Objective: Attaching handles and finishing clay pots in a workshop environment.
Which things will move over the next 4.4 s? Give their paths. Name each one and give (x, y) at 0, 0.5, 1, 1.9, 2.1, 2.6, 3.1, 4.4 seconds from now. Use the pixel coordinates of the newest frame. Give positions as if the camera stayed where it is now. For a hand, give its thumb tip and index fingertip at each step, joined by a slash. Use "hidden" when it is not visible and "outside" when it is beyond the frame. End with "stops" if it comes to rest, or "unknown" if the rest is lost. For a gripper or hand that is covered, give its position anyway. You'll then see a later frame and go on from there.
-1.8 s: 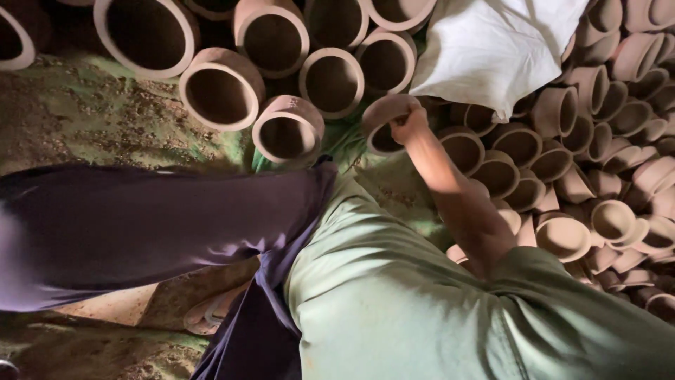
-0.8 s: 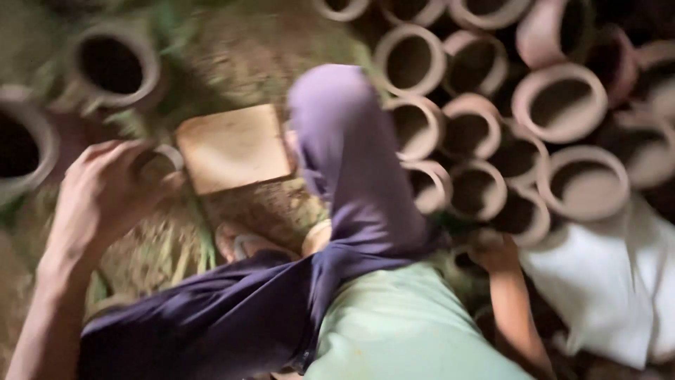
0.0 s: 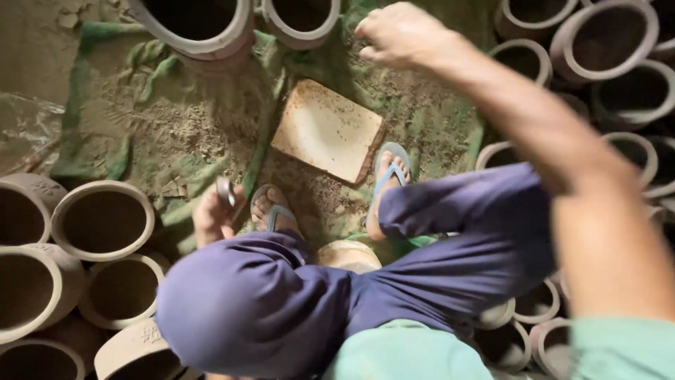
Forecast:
small clay pot with mould seam: (302, 17) outside (415, 53) (357, 120) (333, 129) (337, 131) (339, 135) (347, 143)
metal ring scraper: (226, 192) (228, 212) (387, 147) (261, 151) (269, 170) (287, 157) (294, 135) (301, 158)
left hand: (217, 173)/(221, 164) (217, 212)/(229, 196) (375, 137)/(385, 143) (247, 154)/(256, 141) (241, 169)/(259, 158) (296, 153)/(291, 144) (303, 130)/(300, 126) (312, 156)/(308, 146)
right hand: (358, 51)/(361, 35) (298, 24)/(300, 20) (433, 38)/(427, 56) (360, 148)/(369, 145) (351, 165)/(352, 158) (339, 180)/(331, 161) (325, 178)/(330, 168) (331, 190)/(336, 176)

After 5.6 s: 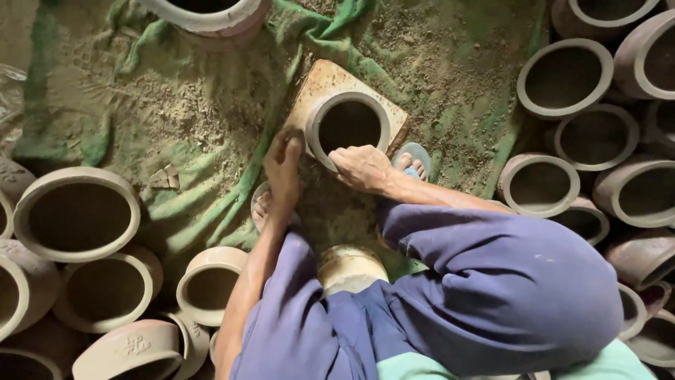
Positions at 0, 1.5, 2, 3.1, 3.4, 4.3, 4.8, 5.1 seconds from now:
small clay pot with mould seam: (347, 130) (352, 141) (353, 136) (352, 135) (352, 137) (358, 143) (355, 141) (356, 148)
metal ring scraper: (291, 140) (379, 107) (296, 148) (295, 124) (310, 122) (308, 96) (343, 103) (397, 103)
left hand: (294, 141)/(296, 130) (394, 115)/(379, 96) (303, 144)/(302, 131) (304, 121)/(304, 111) (315, 117)/(312, 111) (324, 93)/(321, 102) (361, 102)/(355, 95) (413, 109)/(398, 108)
right hand: (335, 177)/(337, 163) (356, 179)/(358, 168) (332, 186)/(334, 162) (342, 185)/(335, 158) (329, 180)/(339, 168) (365, 191)/(362, 174) (341, 183)/(353, 177) (342, 186)/(351, 177)

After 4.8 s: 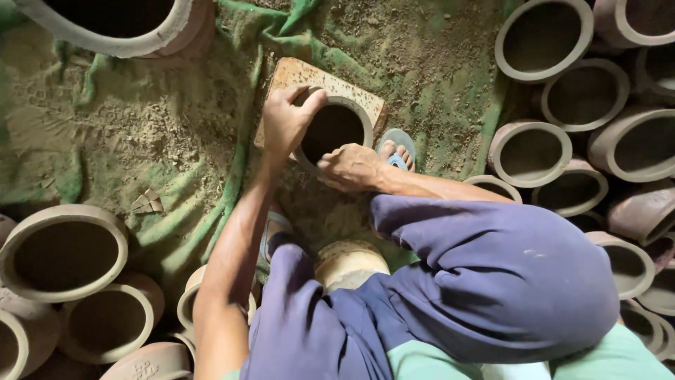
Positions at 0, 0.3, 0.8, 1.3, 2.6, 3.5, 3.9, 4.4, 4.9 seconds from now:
small clay pot with mould seam: (331, 134) (333, 141) (327, 129) (307, 157) (327, 189) (320, 177) (327, 180) (328, 182) (325, 165)
metal ring scraper: (304, 98) (359, 88) (237, 141) hidden (303, 168) (211, 164) (313, 172) (311, 172) (305, 193)
left hand: (321, 94)/(316, 88) (376, 92)/(363, 92) (223, 135)/(244, 127) (224, 123)/(266, 110) (311, 179)/(280, 113) (246, 178)/(220, 125) (328, 197)/(321, 137) (320, 195)/(315, 139) (322, 209)/(303, 153)
right hand: (325, 179)/(335, 170) (326, 182)/(334, 171) (341, 107)/(338, 126) (341, 150)/(346, 169) (338, 151)/(333, 181) (346, 145)/(352, 169) (338, 157)/(349, 174) (340, 152)/(343, 169) (343, 122)/(334, 156)

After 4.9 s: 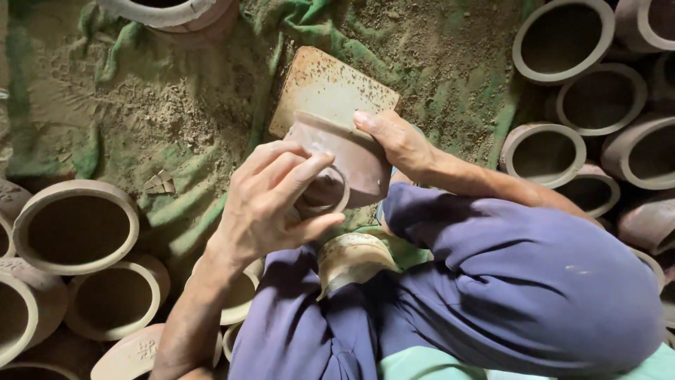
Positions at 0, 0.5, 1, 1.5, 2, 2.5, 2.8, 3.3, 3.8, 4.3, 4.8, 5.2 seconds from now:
small clay pot with mould seam: (340, 160) (338, 158) (335, 172) (339, 167) (344, 150) (339, 149) (334, 151) (338, 155) (336, 152) (331, 175) (325, 165) (326, 166)
metal ring scraper: (322, 191) (281, 190) (254, 172) (272, 166) (348, 185) (353, 184) (259, 173) (271, 186) (300, 177) (284, 214) (262, 100) (256, 111)
left hand: (338, 208)/(323, 150) (303, 199)/(274, 146) (292, 193)/(273, 138) (304, 196)/(289, 140) (365, 200)/(348, 151) (368, 202)/(352, 155) (295, 196)/(271, 147) (294, 198)/(274, 147) (319, 193)/(295, 136) (295, 230)/(285, 176) (224, 96)/(269, 91) (225, 109)/(259, 93)
right hand: (362, 116)/(349, 150) (365, 113)/(345, 139) (362, 117)/(348, 135) (362, 117)/(343, 144) (360, 108)/(334, 127) (360, 109)/(335, 126) (361, 123)/(345, 146) (379, 142)/(401, 157) (371, 170)/(383, 169) (360, 191)/(387, 180) (364, 194)/(391, 179) (349, 162)/(363, 177)

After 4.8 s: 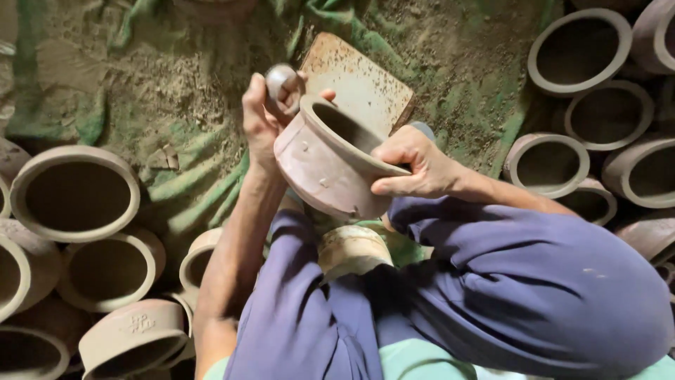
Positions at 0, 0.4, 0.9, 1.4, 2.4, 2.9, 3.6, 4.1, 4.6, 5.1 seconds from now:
metal ring scraper: (283, 89) (276, 98) (349, 184) (332, 202) (351, 190) (333, 178) (284, 216) (289, 103) (323, 169) (343, 200)
left hand: (245, 80)/(290, 80) (247, 93)/(280, 81) (368, 193)/(355, 148) (349, 209)/(336, 163) (369, 207)/(354, 157) (353, 189)/(334, 138) (304, 226)/(300, 181) (255, 90)/(299, 85) (329, 151)/(314, 110) (361, 204)/(349, 157)
right hand: (378, 190)/(403, 177) (364, 157)/(375, 174) (369, 130)/(376, 160) (362, 140)/(374, 166) (366, 138)/(371, 167) (372, 153)/(387, 172) (381, 137)/(391, 160) (374, 171)/(377, 174) (373, 140)/(376, 168) (374, 137)/(370, 167)

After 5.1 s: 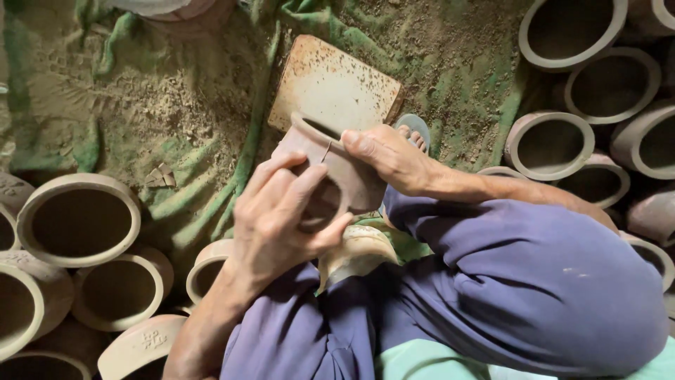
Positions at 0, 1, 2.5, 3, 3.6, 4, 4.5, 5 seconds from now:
small clay pot with mould seam: (331, 166) (330, 150) (331, 130) (336, 141) (345, 113) (334, 139) stops
metal ring scraper: (321, 204) (331, 164) (278, 229) (309, 182) (273, 213) (301, 196) (309, 200) (313, 197)
left hand: (342, 205)/(320, 160) (361, 169)/(321, 124) (306, 226)/(279, 187) (347, 187)/(302, 142) (307, 215)/(275, 178) (335, 200)/(293, 145) (336, 208)/(306, 155) (337, 201)/(311, 154)
right hand: (355, 134)/(357, 164) (361, 129)/(363, 164) (372, 112)/(381, 144) (384, 90)/(351, 122) (414, 61)/(358, 77) (382, 114)/(386, 149) (376, 107)/(381, 148) (369, 109)/(375, 146)

